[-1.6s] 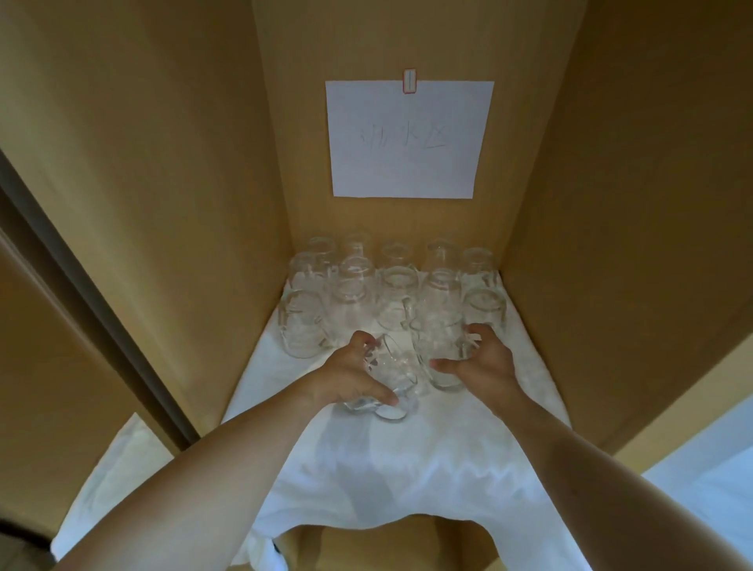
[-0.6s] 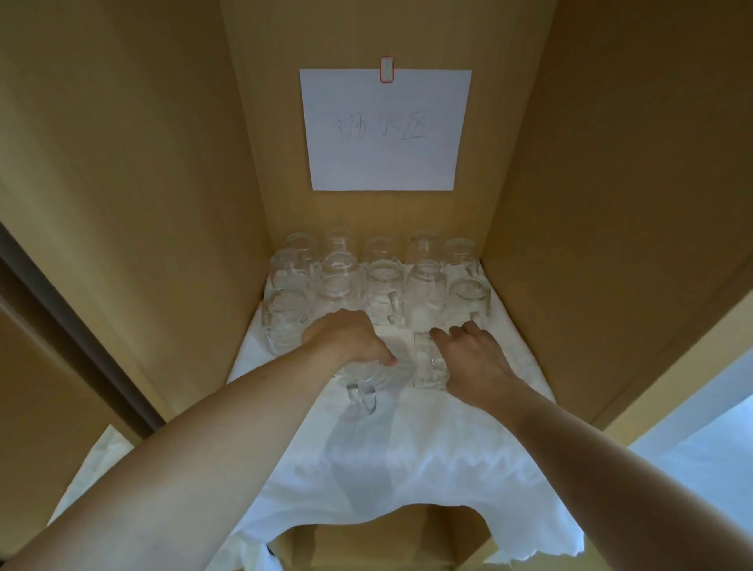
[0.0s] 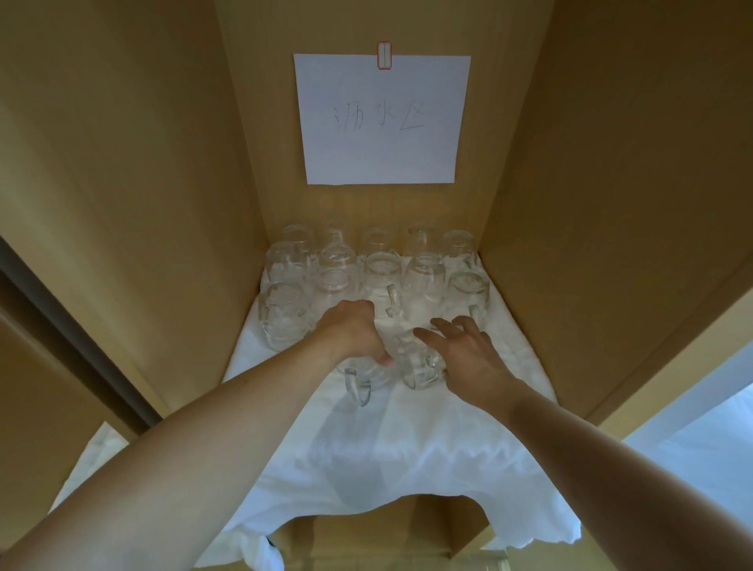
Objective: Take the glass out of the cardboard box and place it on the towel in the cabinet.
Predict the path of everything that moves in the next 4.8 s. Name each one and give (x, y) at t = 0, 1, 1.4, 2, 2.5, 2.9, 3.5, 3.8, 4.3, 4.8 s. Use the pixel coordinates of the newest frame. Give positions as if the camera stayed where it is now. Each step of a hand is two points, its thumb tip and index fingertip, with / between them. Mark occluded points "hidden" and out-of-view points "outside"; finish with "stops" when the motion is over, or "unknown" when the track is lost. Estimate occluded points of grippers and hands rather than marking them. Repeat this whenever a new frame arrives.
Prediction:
clear glass mug with handle: (362, 365) (329, 374) (331, 375) (365, 359) (377, 333) stops
clear glass mug with handle: (426, 360) (399, 350) (387, 374) (434, 346) (432, 329) (432, 324) (431, 330) stops
left hand: (394, 365)/(371, 324) (348, 384)/(336, 339) (344, 387)/(350, 334) (393, 367)/(371, 323) (405, 328)/(379, 309) (410, 318)/(380, 295) (383, 303)/(369, 273) (338, 328)/(322, 291) (267, 413)/(242, 366) outside/(35, 487)
right hand: (456, 363)/(417, 323) (420, 399)/(384, 365) (372, 361)/(373, 328) (409, 356)/(435, 301) (406, 336)/(427, 285) (408, 330)/(428, 281) (393, 318)/(398, 284) (352, 348)/(355, 296) (261, 416)/(263, 352) (113, 545)/(129, 445)

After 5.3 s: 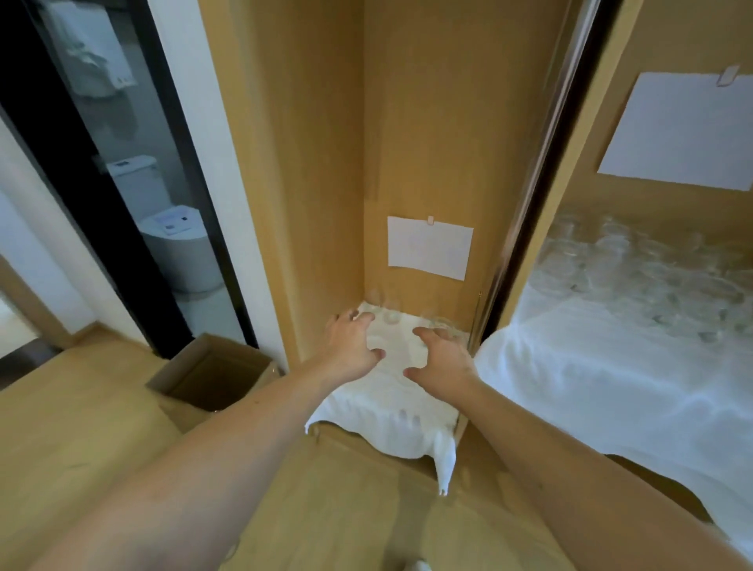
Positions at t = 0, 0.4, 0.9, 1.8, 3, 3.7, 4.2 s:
tall clear glass tumbler: hidden hidden hidden (431, 325) (431, 325) (415, 323) (403, 300)
dimpled glass mug: hidden hidden hidden (459, 342) (459, 342) (451, 342) (436, 308)
left hand: (386, 349)/(371, 314) (368, 316)/(354, 290) (378, 296)/(371, 277) (402, 303)/(399, 292) (433, 318)/(428, 299) (421, 317)/(414, 301) (410, 292)/(400, 278)
right hand: (404, 368)/(416, 326) (377, 339)/(388, 309) (387, 316)/(400, 300) (420, 326)/(439, 325) (444, 348)/(473, 339) (434, 344)/(467, 347) (419, 312)/(451, 312)

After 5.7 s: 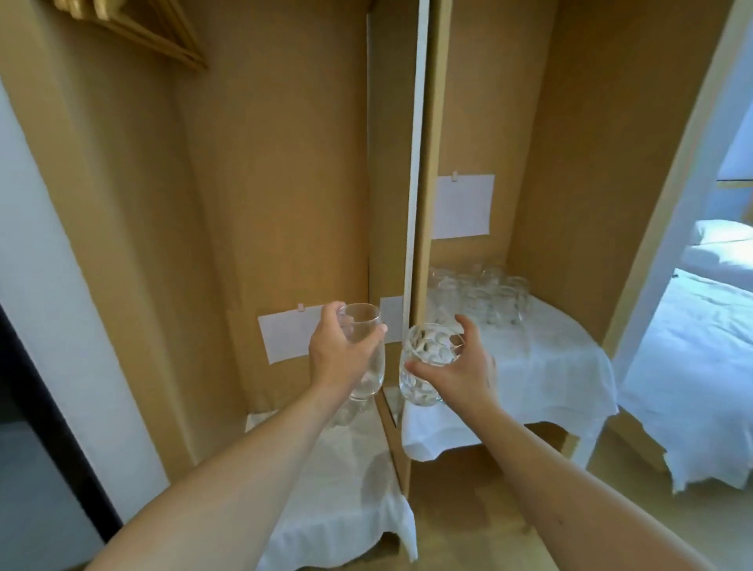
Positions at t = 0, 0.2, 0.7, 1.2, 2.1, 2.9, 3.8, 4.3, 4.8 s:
tall clear glass tumbler: (361, 350) (415, 359) (509, 341) (525, 320) (504, 332) stops
dimpled glass mug: (429, 363) (498, 381) (594, 364) (601, 327) (567, 313) (568, 313) (560, 313) stops
left hand: (384, 321)/(348, 301) (450, 329)/(406, 306) (553, 315)/(510, 294) (560, 296)/(526, 285) (531, 310)/(507, 299) stops
right hand: (406, 362)/(452, 313) (469, 375)/(518, 324) (564, 352)/(611, 313) (578, 321)/(615, 296) (550, 316)/(572, 296) (559, 317)/(570, 311) (564, 322)/(554, 300) (540, 303)/(535, 293) (516, 285)/(519, 277)

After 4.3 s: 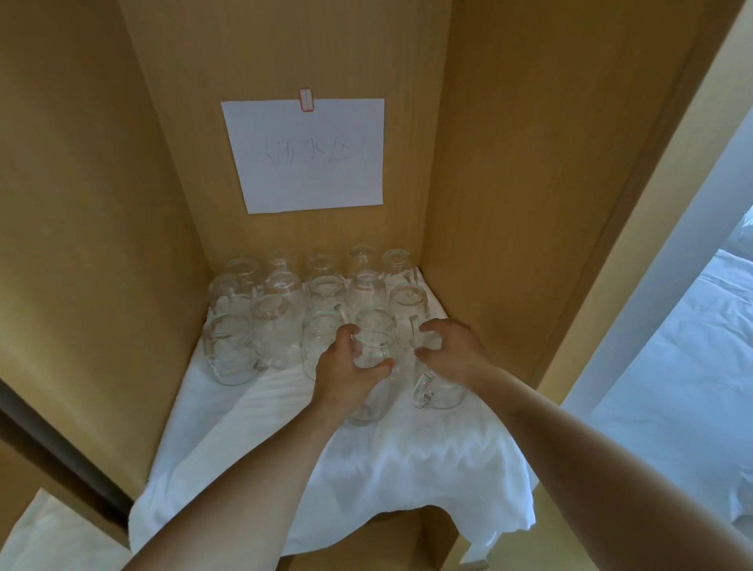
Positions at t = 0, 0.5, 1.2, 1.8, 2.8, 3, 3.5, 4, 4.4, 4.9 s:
dimpled glass mug: (440, 377) (442, 374) (441, 373) (435, 362) (425, 356) (423, 357) (427, 346) stops
left hand: (395, 360)/(358, 327) (398, 361)/(362, 327) (397, 360)/(363, 327) (395, 362)/(359, 329) (399, 370)/(362, 338) (392, 403)/(356, 361) (269, 417)/(237, 356) (203, 392)/(228, 364) (205, 388)/(236, 338) (243, 390)/(226, 334)
right hand: (415, 350)/(417, 325) (394, 305)/(410, 286) (399, 334)/(434, 338) (415, 362)/(427, 335) (403, 357)/(415, 321) (412, 340)/(409, 305) (325, 346)/(330, 314) (300, 360)/(302, 325) (291, 359)/(293, 323) (303, 370)/(300, 325)

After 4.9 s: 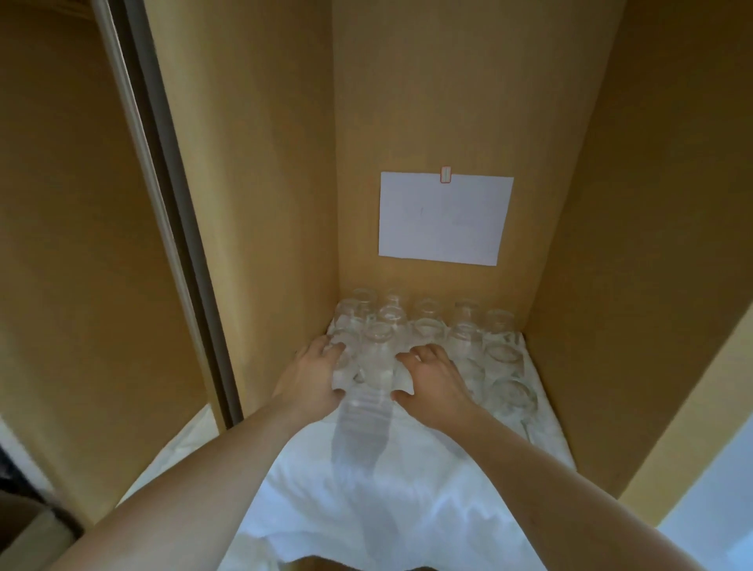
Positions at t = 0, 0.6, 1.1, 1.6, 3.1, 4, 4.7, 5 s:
dimpled glass mug with red label: hidden hidden hidden (288, 426) (288, 426) (288, 426) (283, 429) (270, 420)
left hand: (343, 389)/(342, 342) (200, 485)/(179, 434) (48, 514)/(19, 462) (57, 486)/(48, 443) (173, 394)/(177, 372) (229, 409)/(215, 395) (241, 407)/(228, 397) (230, 408)/(221, 395)
right hand: (392, 389)/(398, 351) (252, 479)/(254, 418) (112, 509)/(136, 442) (98, 498)/(140, 444) (191, 411)/(226, 404) (253, 432)/(266, 440) (262, 439)/(260, 446) (247, 436)/(245, 446)

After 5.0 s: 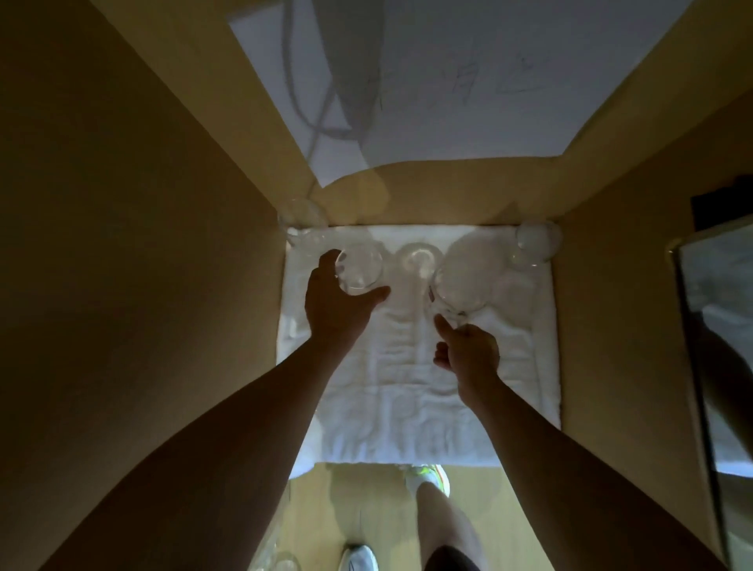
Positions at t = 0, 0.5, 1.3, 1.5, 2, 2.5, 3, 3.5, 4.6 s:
tall clear glass tumbler: (359, 268) (319, 370) hidden hidden hidden hidden hidden hidden hidden
dimpled glass mug with red label: (467, 278) (498, 380) hidden hidden hidden hidden hidden hidden hidden
left hand: (391, 287)/(343, 254) (377, 494)/(295, 381) unknown
right hand: (436, 317)/(446, 339) (460, 424)/(493, 474) unknown

